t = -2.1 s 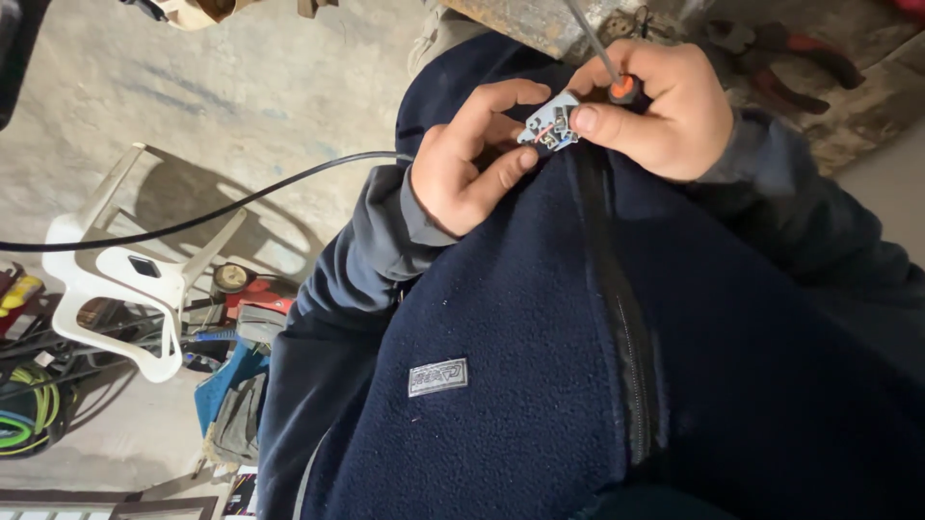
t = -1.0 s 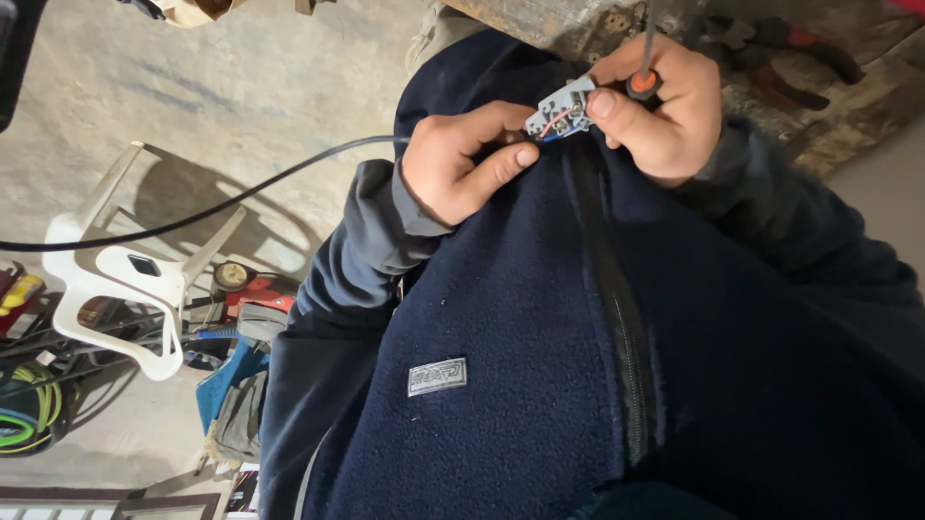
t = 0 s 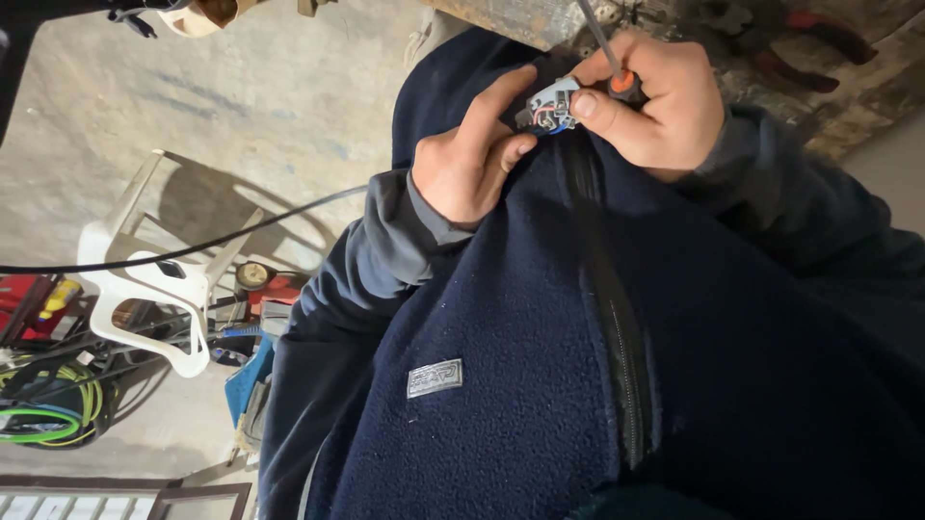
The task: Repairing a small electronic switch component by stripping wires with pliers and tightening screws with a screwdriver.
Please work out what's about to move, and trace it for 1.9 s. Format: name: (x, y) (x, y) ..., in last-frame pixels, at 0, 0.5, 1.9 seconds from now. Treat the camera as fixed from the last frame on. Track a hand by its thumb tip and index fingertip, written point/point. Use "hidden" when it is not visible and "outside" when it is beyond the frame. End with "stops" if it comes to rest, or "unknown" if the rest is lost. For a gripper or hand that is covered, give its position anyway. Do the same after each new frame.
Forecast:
small grey wired switch component on black cord: (551, 108) (552, 101) (565, 89)
left hand: (533, 142)/(522, 71) (534, 130)/(527, 69) (549, 130)/(538, 125)
right hand: (579, 97)/(584, 88) (584, 95)/(585, 83) (579, 116)/(590, 72)

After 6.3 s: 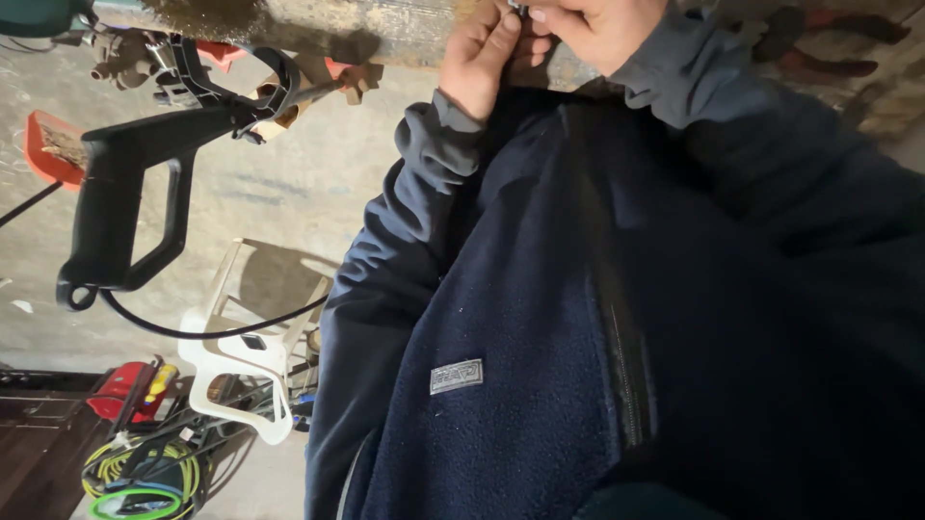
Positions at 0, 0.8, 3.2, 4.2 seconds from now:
small grey wired switch component on black cord: (517, 7) (509, 15) (501, 14) (494, 18)
left hand: (511, 17)/(530, 17) (512, 36)/(521, 53) (495, 41)/(504, 62) (495, 36)/(507, 51)
right hand: (542, 11)/(529, 3) (534, 35)/(517, 22) unknown

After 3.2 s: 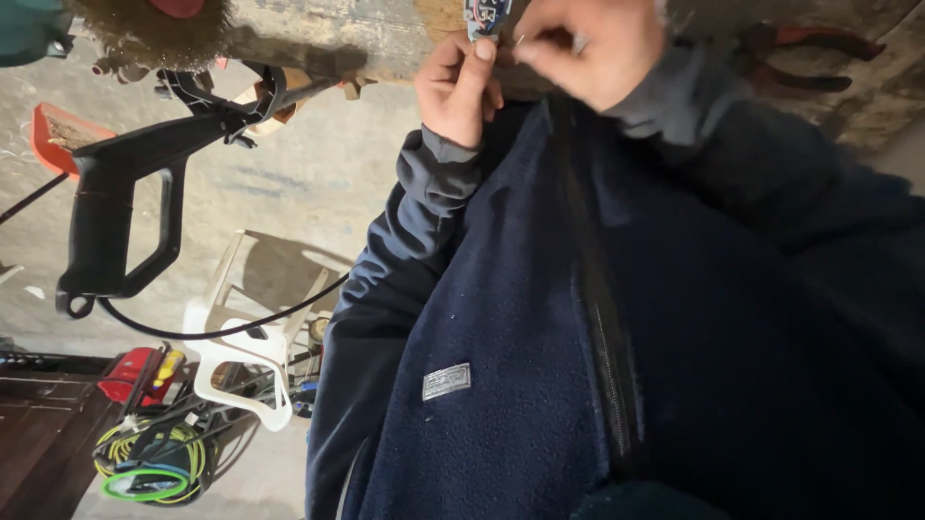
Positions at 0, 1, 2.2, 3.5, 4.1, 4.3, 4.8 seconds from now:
small grey wired switch component on black cord: (487, 16) (479, 23) (494, 64) (500, 90) (494, 87) (495, 85) (510, 79)
left hand: (482, 44)/(492, 64) (482, 40)/(494, 54) (510, 98)/(494, 70) (500, 139)/(507, 105) (483, 131)/(504, 101) (487, 131)/(509, 98) (493, 123)/(522, 102)

